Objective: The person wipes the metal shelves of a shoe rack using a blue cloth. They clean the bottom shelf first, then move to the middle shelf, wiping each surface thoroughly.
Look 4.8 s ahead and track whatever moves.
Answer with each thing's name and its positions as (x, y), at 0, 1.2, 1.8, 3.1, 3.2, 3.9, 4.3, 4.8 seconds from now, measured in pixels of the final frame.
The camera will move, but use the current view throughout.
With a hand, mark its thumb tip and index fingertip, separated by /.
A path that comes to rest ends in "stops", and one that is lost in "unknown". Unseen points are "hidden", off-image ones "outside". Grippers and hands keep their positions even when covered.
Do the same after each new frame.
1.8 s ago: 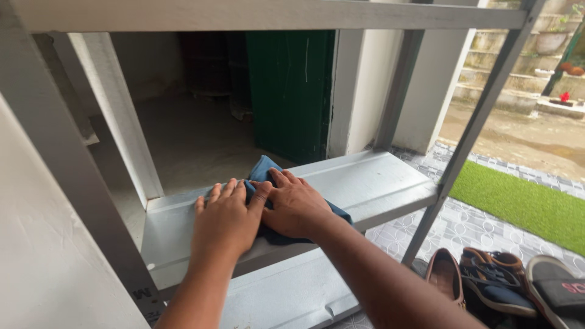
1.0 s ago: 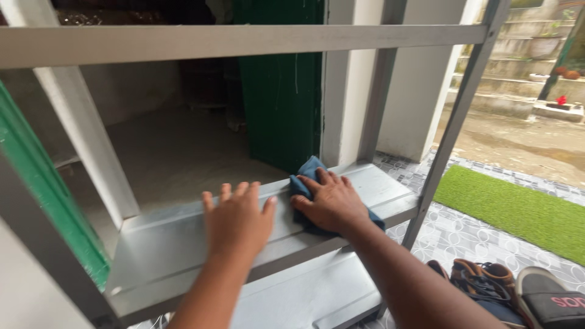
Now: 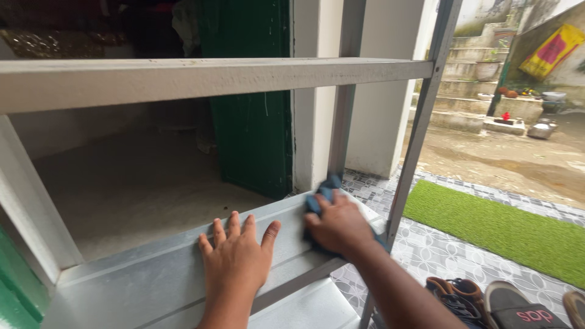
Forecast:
blue cloth: (322, 199) (314, 194) (249, 209) (222, 210) (227, 213) (221, 224) (221, 274) (235, 274)
left hand: (278, 224)/(251, 220) (281, 223)/(253, 218) (267, 213)/(239, 207) (259, 213)/(242, 206) (249, 228)/(227, 214) (180, 256)/(137, 232) (141, 251)/(114, 233) (149, 248)/(127, 231)
right hand: (309, 215)/(319, 195) (306, 203)/(313, 184) (256, 242)/(252, 219) (237, 250)/(237, 228) (232, 253)/(229, 224) (210, 258)/(222, 221) (112, 304)/(104, 276) (127, 311)/(131, 273)

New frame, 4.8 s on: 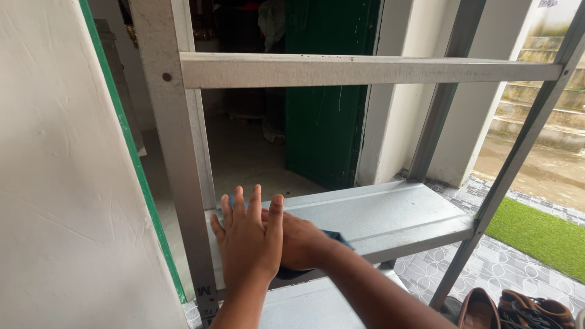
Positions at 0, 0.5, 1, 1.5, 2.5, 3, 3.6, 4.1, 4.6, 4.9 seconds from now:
blue cloth: (333, 239) (350, 193) (290, 203) (359, 193) (398, 188) (402, 191) (332, 194) (324, 198) (317, 238) (331, 239)
left hand: (284, 201)/(256, 188) (301, 225)/(272, 212) (283, 229)/(272, 217) (295, 229)/(274, 212) (357, 225)/(335, 206) (357, 224)/(335, 206) (348, 203)/(317, 195) (280, 218)/(247, 191) (280, 209)/(250, 183) (278, 209)/(250, 190)
right hand: (253, 249)/(250, 223) (343, 212)/(350, 192) (284, 229)/(284, 205) (355, 213)/(359, 193) (393, 200)/(398, 184) (393, 207)/(403, 193) (319, 229)/(324, 196) (317, 223)/(324, 199) (239, 256)/(238, 220) (246, 251)/(245, 228)

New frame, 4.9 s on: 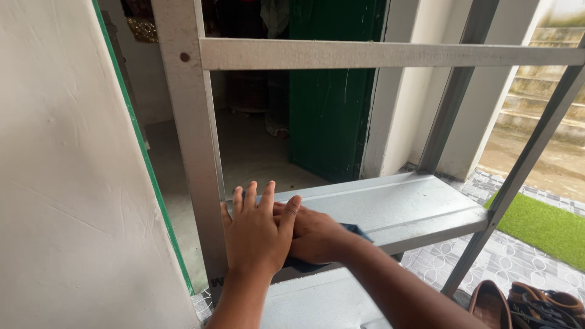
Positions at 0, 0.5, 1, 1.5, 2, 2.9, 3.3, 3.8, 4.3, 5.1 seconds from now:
blue cloth: (352, 231) (371, 185) (276, 196) (378, 184) (292, 195) (383, 185) (389, 183) (437, 179) (355, 181) (384, 177)
left hand: (299, 201)/(269, 183) (301, 210)/(266, 186) (296, 205)/(265, 190) (299, 209)/(264, 194) (288, 204)/(269, 201) (371, 205)/(353, 187) (382, 202)/(363, 194) (392, 202)/(363, 198) (378, 182)/(341, 179) (385, 189)/(343, 180)
right hand: (267, 244)/(264, 221) (365, 203)/(372, 182) (266, 234)/(263, 200) (370, 202)/(376, 182) (285, 223)/(289, 199) (372, 204)/(380, 183) (378, 203)/(379, 184) (431, 191)/(437, 177) (351, 225)/(348, 195) (376, 197)/(379, 176)

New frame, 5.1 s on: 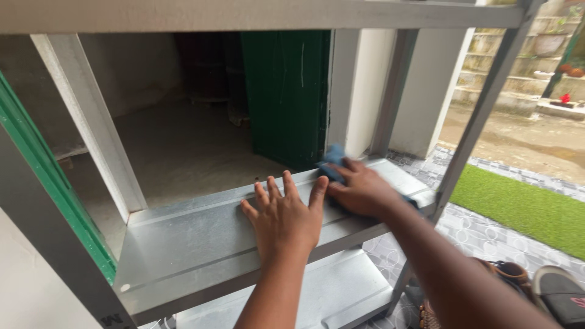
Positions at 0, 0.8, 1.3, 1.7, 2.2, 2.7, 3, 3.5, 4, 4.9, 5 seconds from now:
blue cloth: (333, 166) (320, 212) (346, 187) (305, 166) (297, 160) (297, 194) (354, 167) (317, 246) (370, 169) (272, 185) (269, 184)
left hand: (325, 181)/(284, 173) (306, 188)/(294, 191) (310, 169)/(311, 211) (301, 173)/(306, 201) (272, 164)/(298, 170) (276, 169)/(284, 175) (301, 186)/(286, 186) (311, 175)/(282, 175) (322, 183)/(282, 179) (246, 208)/(210, 192) (217, 207)/(178, 200)
right hand: (324, 189)/(328, 165) (312, 246)/(304, 213) (358, 191)/(345, 168) (318, 170)/(311, 143) (318, 184)/(291, 169) (289, 202)/(286, 169) (348, 172)/(358, 152) (302, 210)/(289, 191) (377, 167)/(376, 154) (280, 187)/(277, 170) (277, 186)/(274, 169)

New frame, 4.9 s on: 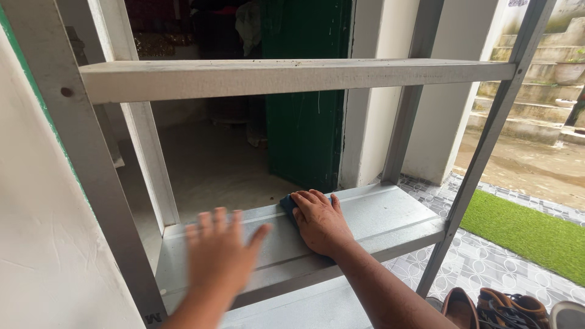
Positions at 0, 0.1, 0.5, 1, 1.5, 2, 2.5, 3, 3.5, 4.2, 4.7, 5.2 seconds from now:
blue cloth: (290, 207) (288, 206) (298, 204) (145, 255) (270, 222) (332, 211) (254, 244) (355, 198) (245, 230) (343, 207) (302, 229) (247, 258)
left hand: (268, 227)/(236, 211) (243, 225)/(209, 218) (244, 219)/(208, 204) (219, 211)/(192, 198) (250, 227)/(224, 204) (251, 234)/(224, 213) (248, 224)/(230, 206) (261, 233)/(236, 215) (258, 230)/(238, 205) (256, 229)/(230, 213) (232, 221)/(212, 201) (239, 221)/(218, 208)
right hand: (297, 209)/(294, 194) (294, 208)/(292, 193) (289, 208)/(298, 195) (188, 245)/(189, 239) (269, 234)/(269, 215) (331, 219)/(335, 204) (240, 257)/(234, 235) (351, 206)/(359, 188) (237, 242)/(239, 213) (343, 207)/(337, 190) (199, 248)/(199, 244) (231, 273)/(221, 245)

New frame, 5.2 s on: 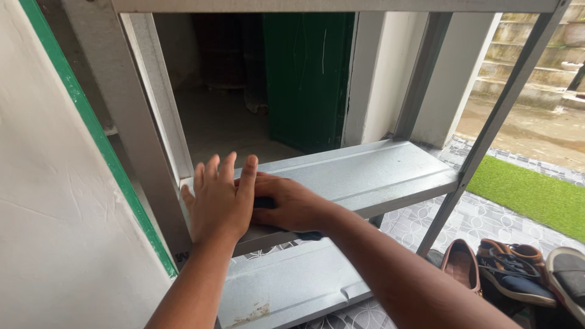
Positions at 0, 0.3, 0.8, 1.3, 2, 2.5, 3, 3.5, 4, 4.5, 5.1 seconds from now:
blue cloth: (263, 202) (335, 166) (289, 163) (310, 158) (251, 172) (315, 157) (321, 159) (328, 161) (335, 159) (347, 146) (382, 149)
left hand: (255, 163)/(230, 156) (272, 184)/(242, 171) (264, 189)/(245, 175) (257, 189)/(241, 175) (271, 173)/(230, 156) (268, 172)/(231, 158) (256, 163)/(227, 154) (275, 183)/(247, 177) (327, 178)/(298, 164) (358, 170)/(325, 161) (356, 170)/(324, 164)
right hand: (249, 216)/(236, 190) (338, 175)/(329, 157) (294, 173)/(292, 155) (321, 171)/(309, 148) (251, 199)/(250, 159) (318, 166)/(314, 143) (216, 225)/(205, 192) (331, 175)/(320, 153) (338, 172)/(332, 146) (352, 169)/(342, 149) (375, 168)/(371, 146)

